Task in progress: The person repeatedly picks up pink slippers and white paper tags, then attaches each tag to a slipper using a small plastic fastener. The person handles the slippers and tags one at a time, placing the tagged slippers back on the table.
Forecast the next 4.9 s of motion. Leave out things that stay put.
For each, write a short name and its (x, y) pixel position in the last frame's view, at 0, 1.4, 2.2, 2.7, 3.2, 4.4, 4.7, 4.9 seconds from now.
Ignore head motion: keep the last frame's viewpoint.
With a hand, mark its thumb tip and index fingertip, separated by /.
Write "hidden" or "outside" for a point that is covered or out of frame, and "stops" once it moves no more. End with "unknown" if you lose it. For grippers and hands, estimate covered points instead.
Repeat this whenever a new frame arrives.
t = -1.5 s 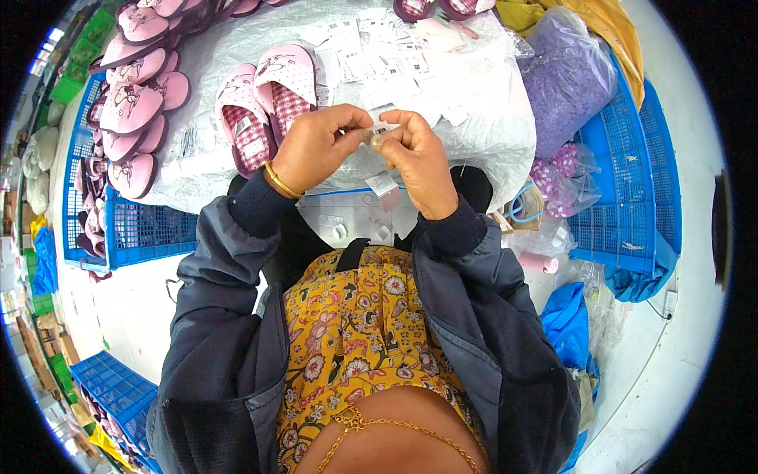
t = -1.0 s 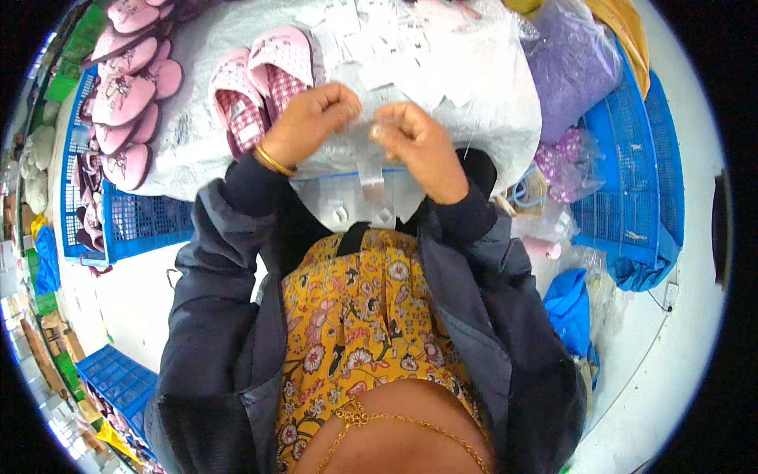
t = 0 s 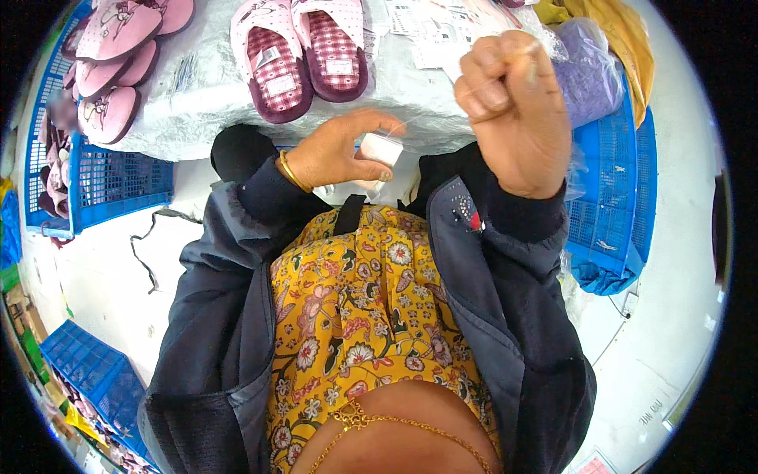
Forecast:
bunch of pink and white tags on a string: (380, 150) (359, 133) (336, 150) (332, 147) (333, 146) (341, 130) stops
left hand: (388, 171)/(402, 129) (295, 65)/(301, 47) (304, 33)/(311, 29) (309, 37)/(316, 31) (309, 36)/(320, 27) (284, 52)/(297, 38) (293, 51)/(304, 36) (295, 53)/(304, 34)
right hand: (524, 67)/(509, 52) (349, 47)/(347, 43) (323, 54)/(336, 40) (321, 47)/(334, 38) (320, 46)/(334, 35) (312, 61)/(315, 50) (311, 58)/(314, 42) (313, 57)/(314, 31)

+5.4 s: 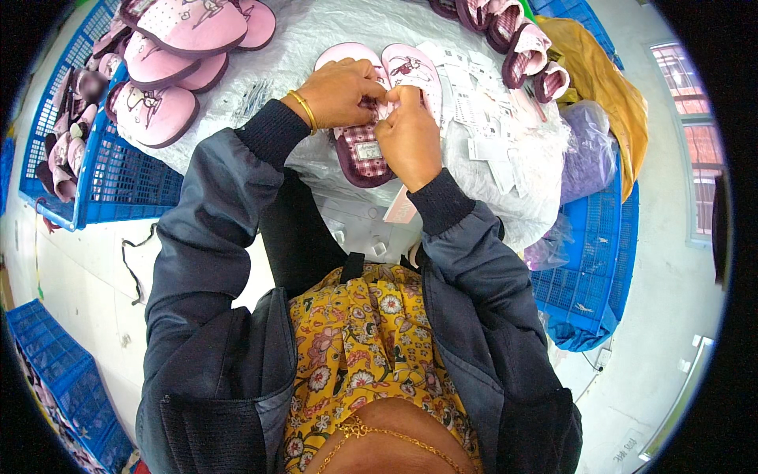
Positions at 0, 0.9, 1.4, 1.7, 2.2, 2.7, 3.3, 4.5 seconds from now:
bunch of pink and white tags on a string: (400, 207) (399, 207) (410, 199) (410, 199) (420, 176) (418, 163) (417, 161) (412, 166)
left hand: (369, 116)/(382, 98) (366, 101)/(376, 93) (360, 89)/(362, 80) (365, 90)/(363, 83) (399, 117)/(402, 109) (404, 114)/(412, 110) (410, 123)/(420, 109) (408, 130)/(422, 112)
right hand: (388, 122)/(394, 98) (389, 110)/(393, 80) (415, 135)/(428, 112) (423, 186)/(425, 170) (431, 162)/(432, 154) (429, 137)/(439, 119) (425, 136)/(431, 128) (416, 139)/(420, 133)

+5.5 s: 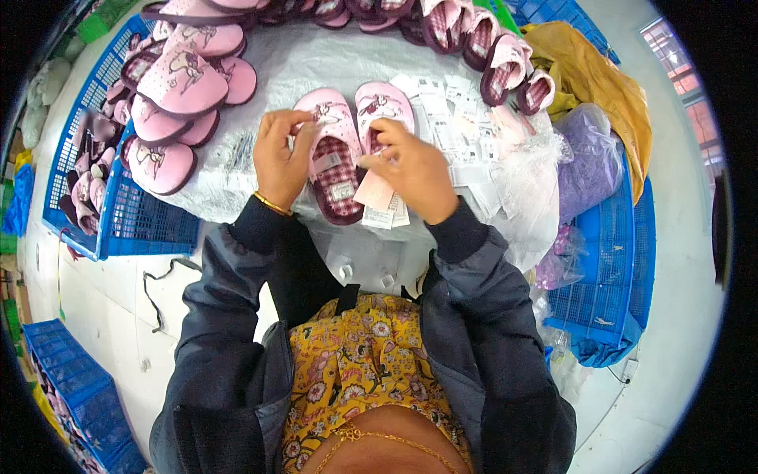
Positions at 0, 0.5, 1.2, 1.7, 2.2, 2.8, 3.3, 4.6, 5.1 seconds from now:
pair of pink slippers: (358, 148) (376, 153) (438, 1) (440, 25) stops
pair of pink slippers: (381, 9) (381, 9) (381, 9) outside (338, 123) (348, 143) stops
bunch of pink and white tags on a string: (380, 199) (407, 192) hidden hidden hidden hidden hidden hidden hidden
pink paper hang tag: hidden hidden hidden hidden hidden (516, 130) (503, 117) (511, 265) (544, 222)
thin needle with fastener string: hidden hidden hidden hidden hidden hidden (494, 252) hidden (475, 242)
left hand: (311, 129)/(309, 121) (283, 129)/(280, 122) (291, 140)/(287, 129) (293, 145)/(289, 134) (261, 131)/(256, 116) (271, 126)/(268, 114) (266, 125)/(264, 116) (485, 232)/(489, 232) (539, 201)/(537, 203)
right hand: (365, 161)/(378, 129) (407, 142)/(406, 126) outside outside (352, 135)/(349, 113) (455, 141)/(459, 134) (502, 125)/(508, 118) (489, 262)/(494, 256) (501, 259)/(501, 251)

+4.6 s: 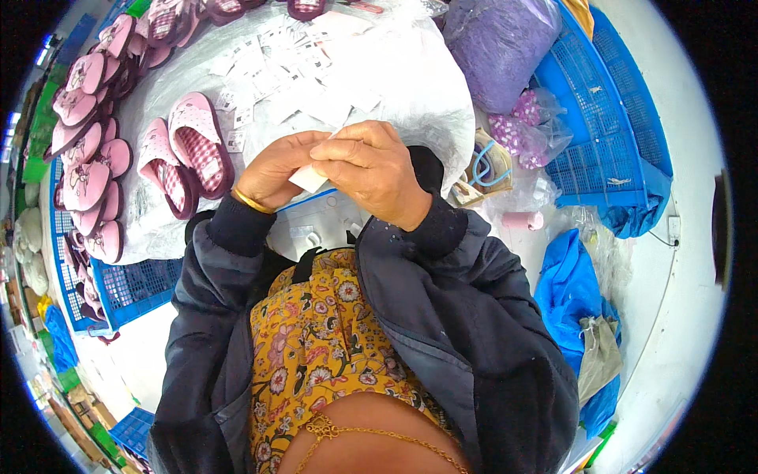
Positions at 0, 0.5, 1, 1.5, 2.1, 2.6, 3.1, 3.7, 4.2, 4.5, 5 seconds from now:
pink paper hang tag: (315, 172) (395, 89) (397, 90) (407, 89) (404, 110) (405, 118) (409, 133) (368, 210) (349, 215) (340, 210) (346, 197)
thin needle with fastener string: hidden (385, 154) (357, 204) (396, 173) (399, 144) (400, 148) (403, 146) (384, 176) (373, 176) (363, 171) (366, 167)
left hand: (319, 146)/(334, 141) (392, 71)/(400, 75) (398, 78)/(391, 86) (395, 74)/(390, 82) (380, 92)/(384, 98) (384, 106)/(388, 108) (391, 134)/(399, 135) (375, 183)/(367, 182) (359, 180)/(351, 182) (349, 170)/(343, 169) (274, 95)/(262, 72)
right hand: (333, 176)/(325, 168) (404, 158)/(393, 150) (375, 213)/(370, 208) (400, 173)/(399, 163) (403, 150)/(404, 138) (403, 154)/(403, 147) (408, 152)/(405, 145) (384, 187)/(382, 176) (381, 190)/(377, 169) (363, 175)/(360, 164) (361, 166)/(359, 159)

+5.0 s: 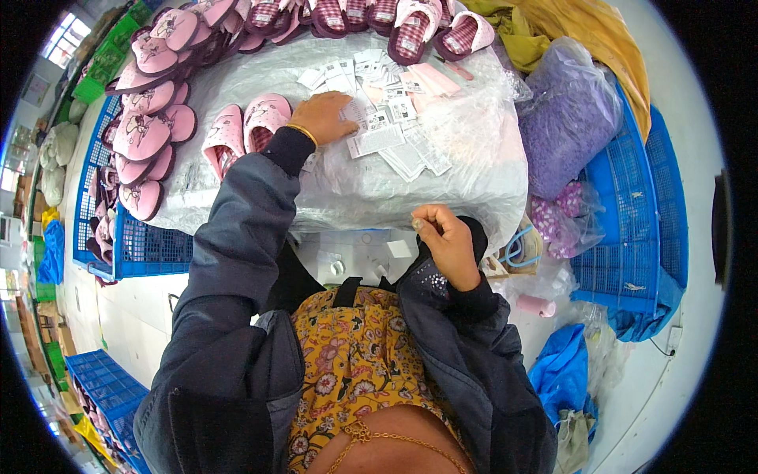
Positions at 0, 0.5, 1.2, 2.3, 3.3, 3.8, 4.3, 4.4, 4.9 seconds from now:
pink paper hang tag: (399, 249) (411, 244) (381, 232) (357, 248) (371, 244) (377, 242) (378, 251) (379, 255) (377, 241)
long white printed label: (352, 109) (351, 114) (354, 189) (332, 241) (343, 236) (349, 231) (346, 225) stops
thin needle with fastener string: (416, 220) (408, 226) (371, 168) (361, 212) (370, 202) (371, 200) (366, 208) stops
left hand: (353, 125)/(348, 98) (339, 117)/(337, 116) (332, 235)/(334, 220) (340, 222)/(343, 212) (348, 207)/(356, 208) (355, 210)/(369, 210) (355, 213)/(362, 210) (356, 214)/(363, 210) (354, 222)/(355, 209)
right hand: (417, 222)/(416, 215) (410, 227)/(409, 221) (372, 171)/(369, 171) (362, 218)/(363, 209) (371, 203)/(373, 197) (373, 199)/(374, 195) (366, 211)/(371, 194) (366, 212)/(371, 194) (367, 216)/(366, 206)

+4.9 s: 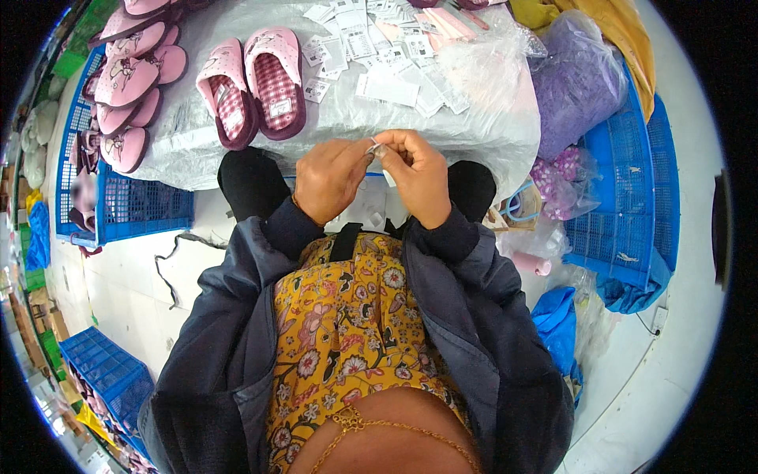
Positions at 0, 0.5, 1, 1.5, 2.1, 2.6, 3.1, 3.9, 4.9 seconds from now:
pink paper hang tag: (390, 179) (391, 196) (380, 216) (386, 192) (400, 188) (380, 186) (389, 191) (384, 213) (390, 207)
long white printed label: (372, 154) (372, 162) (357, 189) (378, 199) (397, 184) (376, 183) (388, 187) (383, 211) (387, 204)
small white label: hidden hidden hidden hidden (354, 72) (376, 114) (379, 124) (388, 172) (379, 173)
thin needle with fastener string: (378, 148) (377, 153) (371, 162) (381, 159) (397, 154) (380, 125) (379, 134) (381, 178) (377, 171)
left hand: (365, 158)/(368, 143) (370, 154)/(366, 151) (362, 156)/(365, 162) (372, 149)/(367, 146) (361, 89)/(346, 87) (366, 112)/(365, 110) (368, 127)/(370, 119) (376, 172)/(381, 168) (370, 169)/(367, 163)
right hand: (380, 152)/(379, 142) (378, 156)/(378, 148) (375, 167)/(377, 159) (385, 165)/(386, 159) (397, 156)/(402, 150) (382, 139)/(403, 100) (379, 142)/(397, 107) (378, 187)/(380, 163) (387, 191)/(390, 177)

